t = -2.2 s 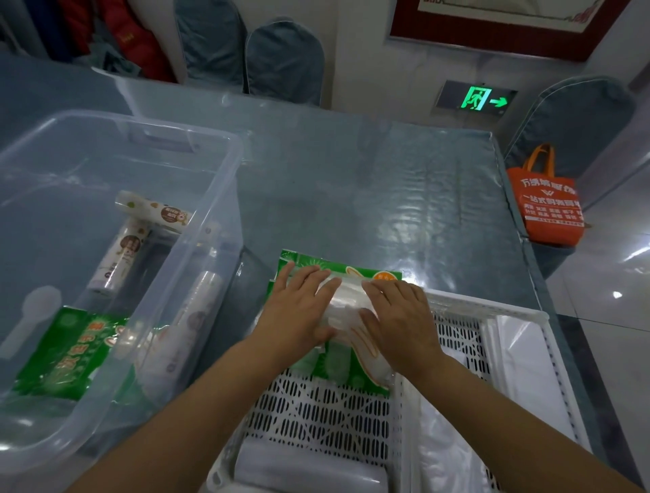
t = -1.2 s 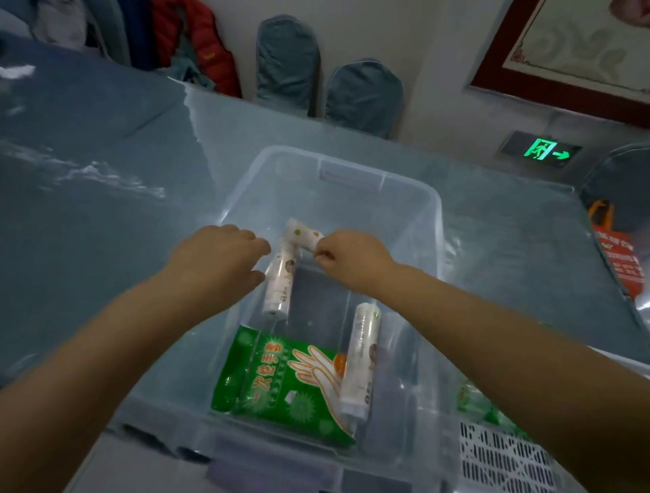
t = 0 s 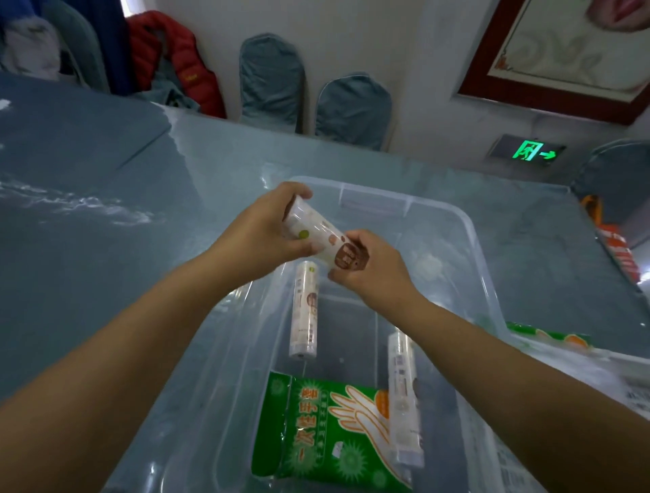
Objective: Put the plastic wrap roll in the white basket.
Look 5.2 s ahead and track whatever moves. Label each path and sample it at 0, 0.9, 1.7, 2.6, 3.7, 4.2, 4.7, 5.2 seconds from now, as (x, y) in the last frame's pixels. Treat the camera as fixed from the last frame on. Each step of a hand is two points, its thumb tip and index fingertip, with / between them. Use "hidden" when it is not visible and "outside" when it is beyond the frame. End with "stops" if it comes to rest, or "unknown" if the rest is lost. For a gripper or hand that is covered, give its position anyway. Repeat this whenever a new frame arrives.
printed plastic wrap roll: (325, 237) (327, 231) (562, 294) (553, 445) (542, 462) stops
printed plastic wrap roll: (305, 308) (318, 295) outside outside outside stops
roll of clear plastic bags: (569, 366) (569, 366) (569, 366) (569, 366) (556, 425) (540, 349) (540, 351) (529, 398)
left hand: (320, 244)/(315, 191) (311, 241)/(312, 202) (641, 345)/(613, 276) (590, 477)/(578, 437) (533, 455)/(522, 409) (529, 434)/(527, 403) (537, 423)/(525, 383) (534, 420)/(523, 391)
right hand: (326, 273)/(338, 243) (313, 303)/(341, 300) outside outside (585, 444)/(569, 392) (585, 364)/(582, 359) (596, 361)/(594, 359) (574, 424)/(553, 374)

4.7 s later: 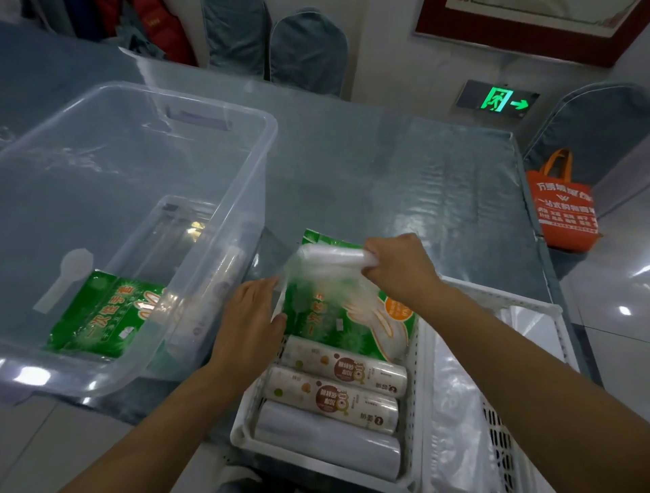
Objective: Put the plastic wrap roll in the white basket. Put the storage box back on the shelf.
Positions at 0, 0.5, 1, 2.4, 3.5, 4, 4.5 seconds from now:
clear plastic storage box: (132, 239) (132, 239) (132, 239) (132, 239) (153, 205) (555, 435) outside
roll of clear plastic bags: (335, 258) (334, 308) (337, 313) (338, 315) (338, 315) hidden hidden
left hand: (280, 311)/(278, 275) (293, 314)/(297, 289) (302, 346)/(316, 327) (121, 286)/(147, 272) outside outside/(217, 438) unknown
right hand: (369, 264)/(368, 261) (349, 325)/(350, 283) (356, 328)/(356, 289) (286, 284)/(278, 265) (160, 361)/(150, 350) unknown

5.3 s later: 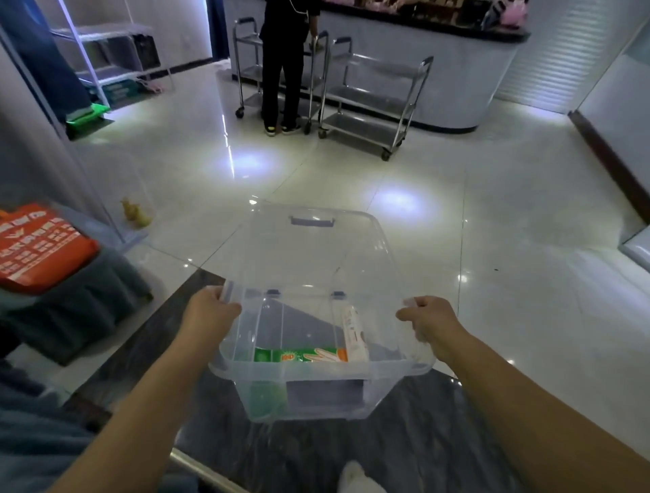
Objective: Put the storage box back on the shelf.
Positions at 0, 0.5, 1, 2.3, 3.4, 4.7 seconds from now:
clear plastic storage box: (317, 310) (291, 190) (239, 129) (169, 54) (113, 23) (112, 26)
left hand: (238, 303)/(239, 297) (246, 199)/(241, 195) (206, 142)/(200, 139) (150, 63)/(145, 61) (94, 27)/(89, 25) (101, 34)/(98, 32)
right hand: (397, 315)/(403, 310) (338, 199)/(345, 199) (280, 134)/(284, 130) (197, 60)/(199, 57) (137, 30)/(139, 29) (129, 27)/(130, 25)

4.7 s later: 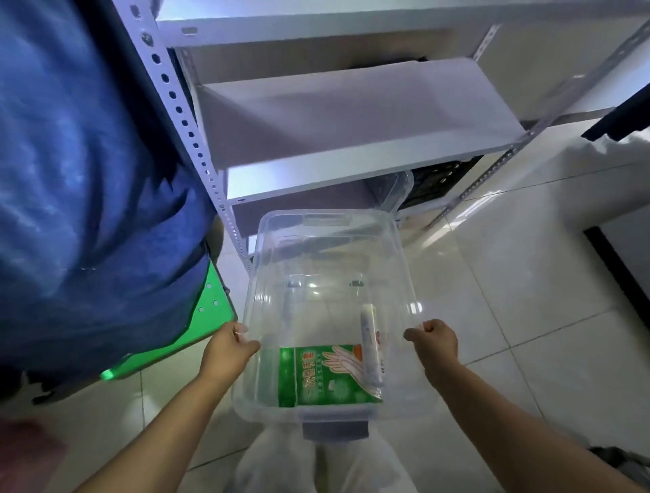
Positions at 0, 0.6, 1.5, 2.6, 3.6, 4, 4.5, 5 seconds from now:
clear plastic storage box: (329, 320) (325, 257) (312, 229) (312, 221) (308, 223) (307, 224) (301, 211) (300, 208)
clear plastic box lid: (392, 190) (392, 190) (392, 190) (367, 190) (309, 218) (306, 219) (300, 206) (299, 201)
left hand: (257, 344)/(247, 337) (274, 289)/(267, 278) (271, 272)/(275, 272) (274, 255)/(264, 243) (254, 253)/(260, 246) (273, 256)/(272, 255) (258, 220)/(260, 221) (272, 226)/(273, 223)
right hand: (405, 334)/(414, 333) (380, 260)/(384, 258) (360, 233)/(363, 234) (366, 195)/(366, 198) (263, 259)/(272, 249) (341, 236)/(355, 225) (340, 201)/(343, 201) (345, 215)/(348, 207)

